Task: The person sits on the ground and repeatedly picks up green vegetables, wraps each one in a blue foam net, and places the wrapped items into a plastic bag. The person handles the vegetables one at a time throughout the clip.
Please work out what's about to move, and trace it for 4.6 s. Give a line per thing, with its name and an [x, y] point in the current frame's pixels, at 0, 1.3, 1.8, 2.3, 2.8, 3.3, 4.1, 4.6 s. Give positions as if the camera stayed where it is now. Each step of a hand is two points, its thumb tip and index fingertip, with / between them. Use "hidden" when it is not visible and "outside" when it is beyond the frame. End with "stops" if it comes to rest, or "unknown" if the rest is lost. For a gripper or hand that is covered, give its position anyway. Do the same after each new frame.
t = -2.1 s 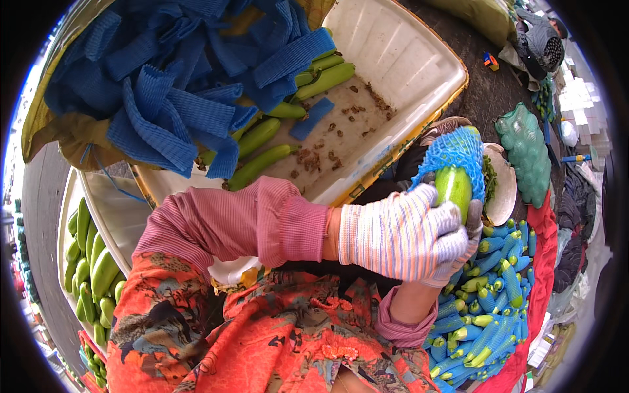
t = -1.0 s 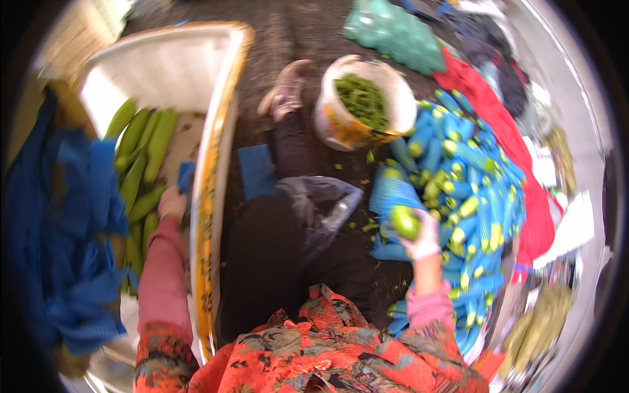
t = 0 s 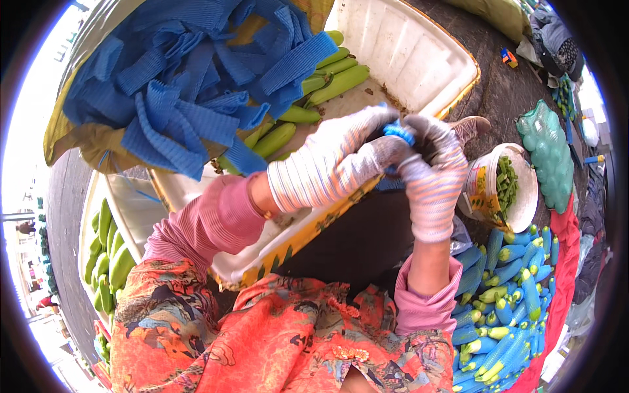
blue foam net: [397, 138] [462, 214] [413, 200] [372, 118] [412, 222] [395, 276] [386, 317] [461, 275]
green zucchini: hidden [295, 160] [246, 42] [49, 113] [407, 236] [326, 254] [429, 195] [462, 264]
left hand: [396, 151]/[402, 126] [287, 171]/[287, 151] [341, 50]/[291, 12] [99, 47]/[53, 60] [382, 270]/[381, 183] [365, 268]/[349, 157] [466, 258]/[489, 236] [304, 188]/[294, 188]
right hand: [394, 139]/[404, 115] [461, 234]/[460, 223] [381, 160]/[393, 128] [326, 102]/[355, 46] [403, 162]/[416, 132] [364, 233]/[404, 166] [436, 294]/[454, 261] [434, 305]/[457, 283]

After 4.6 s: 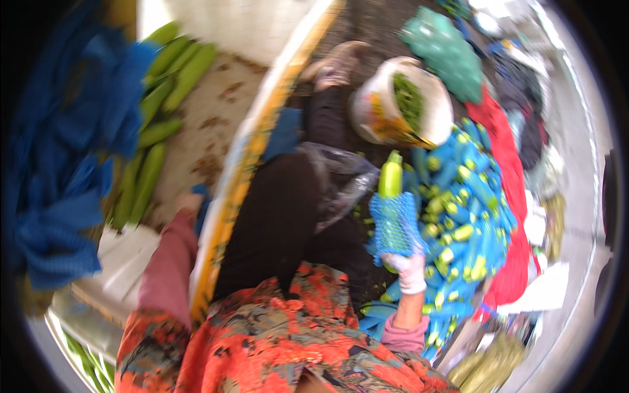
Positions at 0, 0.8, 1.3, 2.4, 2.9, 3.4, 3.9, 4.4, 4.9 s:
blue foam net: [395, 224] [439, 215] hidden hidden hidden hidden hidden hidden hidden
green zucchini: [392, 208] [440, 223] hidden hidden hidden hidden hidden hidden hidden
blue foam net: [200, 201] [207, 165] [266, 299] [379, 211] [312, 214] [295, 326] [424, 289] [427, 264] [376, 299]
green zucchini: [159, 132] [159, 132] [159, 132] [174, 125] [168, 95] [207, 259] [402, 228] [441, 229] [380, 269]
clear plastic bag: [336, 183] [336, 183] [336, 183] [336, 183] [336, 183] [336, 183] [336, 183] [309, 200] [345, 253]
left hand: [204, 193]/[196, 197] [208, 162]/[203, 149] [290, 289]/[278, 271] [173, 128]/[174, 119] [165, 90]/[139, 65] [139, 390]/[133, 333] [120, 231]/[126, 231] [323, 145]/[320, 144] [375, 341]/[401, 236]
right hand: [382, 255]/[396, 223] [458, 228]/[453, 223] [292, 265]/[287, 244] [362, 208]/[359, 197] [322, 194]/[305, 172] [307, 179]/[224, 162] [383, 220]/[394, 197] [422, 237]/[430, 221] [353, 264]/[363, 241]

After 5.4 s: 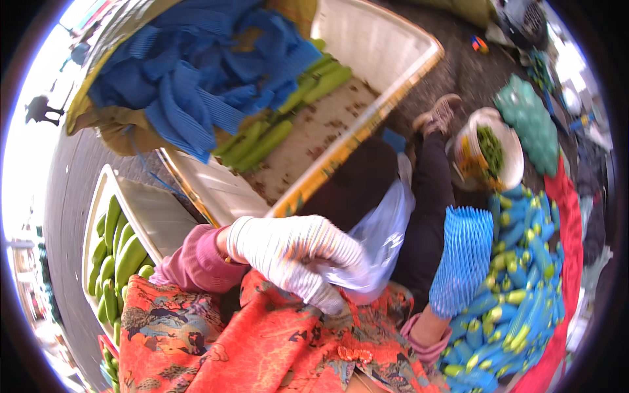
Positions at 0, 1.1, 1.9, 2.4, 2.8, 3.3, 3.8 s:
blue foam net: [462, 259] [260, 20] [287, 25] [344, 100] [317, 98] [303, 73] [452, 131]
clear plastic bag: [378, 241] [382, 209] stops
olive sack of blue foam nets: [197, 74] [195, 66] [168, 56] [159, 57] [157, 65] [163, 56] [185, 15]
green zucchini: hidden [297, 98] [297, 98] [297, 98] [296, 103] [288, 76] [424, 90]
left hand: [323, 317]/[351, 292] [172, 95]/[183, 82] [160, 80]/[159, 80] [161, 84]/[159, 83] [148, 99]/[146, 105] [159, 99]/[156, 99] [373, 114]/[366, 121]
right hand: [450, 237]/[461, 217] [242, 27]/[234, 18] [280, 35]/[272, 26] [352, 98]/[342, 87] [302, 99]/[295, 96] [287, 71]/[289, 73] [407, 106]/[443, 79]

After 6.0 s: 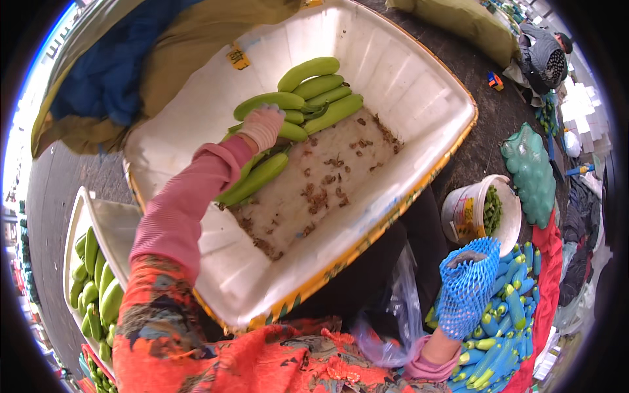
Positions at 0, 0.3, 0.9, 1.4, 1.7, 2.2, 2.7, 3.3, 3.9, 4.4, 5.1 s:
blue foam net: [467, 288] [455, 235] [401, 185] [391, 292] [419, 241] [462, 303] hidden hidden hidden hidden hidden
green zucchini: [279, 130] [282, 136] [292, 182] [346, 197] [405, 206] [460, 300] hidden hidden hidden hidden hidden
green zucchini: [267, 102] [267, 102] [267, 102] [267, 102] [267, 102] [267, 102] [267, 102] [267, 102] [267, 102] [289, 104] [371, 241]
blue foam net: hidden hidden hidden hidden hidden [307, 54] [411, 230] [410, 247] [432, 174] [407, 158] [382, 300]
left hand: [275, 128]/[276, 118] [290, 136]/[291, 118] [305, 216]/[310, 156] [334, 335]/[364, 321] [369, 136]/[377, 116] [304, 56]/[306, 44] [410, 238]/[407, 231] [385, 272]/[394, 248] [441, 246]/[448, 230] [279, 121]/[274, 105] [347, 329]/[364, 304]
right hand: [461, 255]/[455, 259] [456, 199]/[438, 195] [356, 170]/[360, 145] [362, 272]/[346, 241] [435, 252]/[419, 216] [466, 323]/[466, 306] [513, 349]/[518, 343] [395, 271]/[408, 258] [418, 189]/[422, 171] [383, 159]/[386, 133] [349, 307]/[381, 233]

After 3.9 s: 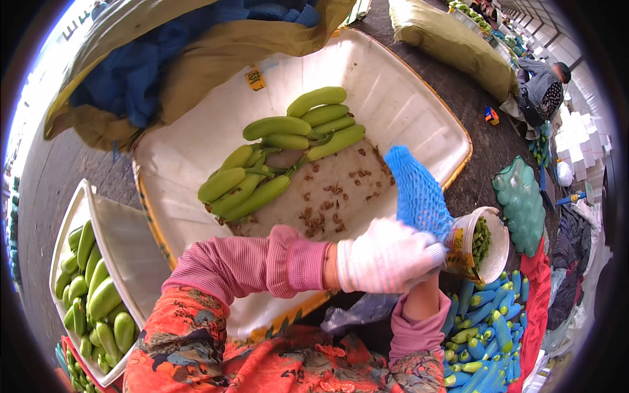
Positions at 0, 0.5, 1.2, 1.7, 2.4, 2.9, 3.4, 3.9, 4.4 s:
green zucchini: [276, 127] [285, 131] [369, 248] [460, 280] [495, 355] hidden hidden hidden hidden
blue foam net: [420, 201] [397, 187] [375, 313] [452, 301] [495, 352] hidden hidden hidden hidden
blue foam net: hidden hidden hidden hidden [366, 220] [371, 294] [361, 260] [336, 253] [358, 197]
left hand: [428, 265]/[433, 250] [275, 146]/[270, 129] [345, 340]/[362, 316] [170, 96]/[170, 84] [367, 234]/[368, 224] [358, 318]/[372, 309] [347, 282]/[357, 259] [331, 202]/[332, 205] [402, 255]/[390, 250]
right hand: [406, 215]/[410, 199] [374, 188]/[378, 163] [344, 322]/[373, 255] [445, 324]/[450, 305] [491, 364]/[493, 357] [368, 317]/[379, 293] [356, 279]/[362, 252] [367, 283]/[385, 256] [358, 233]/[363, 210]

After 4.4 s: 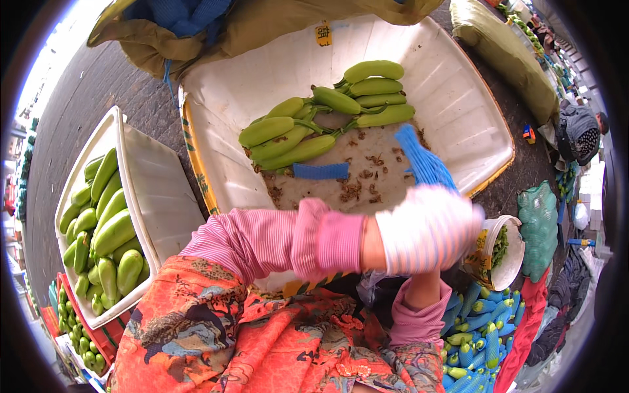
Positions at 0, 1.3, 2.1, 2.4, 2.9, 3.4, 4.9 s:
blue foam net: [428, 167] [439, 290] [452, 299] hidden hidden hidden hidden
green zucchini: [266, 131] [444, 210] [452, 302] hidden hidden hidden hidden
blue foam net: [320, 171] [320, 171] [367, 171] [414, 202] [477, 302] [450, 284] [440, 173]
green zucchini: [336, 99] [336, 99] [336, 99] [336, 99] [336, 99] [336, 99] [352, 109]
left hand: [458, 233]/[448, 225] [440, 284]/[479, 263] [354, 168]/[361, 156] [402, 192]/[391, 188] [434, 301]/[450, 277] [421, 263]/[435, 221] [351, 140]/[345, 107]
right hand: [419, 202]/[425, 181] [435, 269]/[444, 231] [452, 310]/[453, 304] [483, 368]/[489, 362] [440, 273]/[460, 260] [427, 252]/[456, 226] [407, 146]/[405, 149]

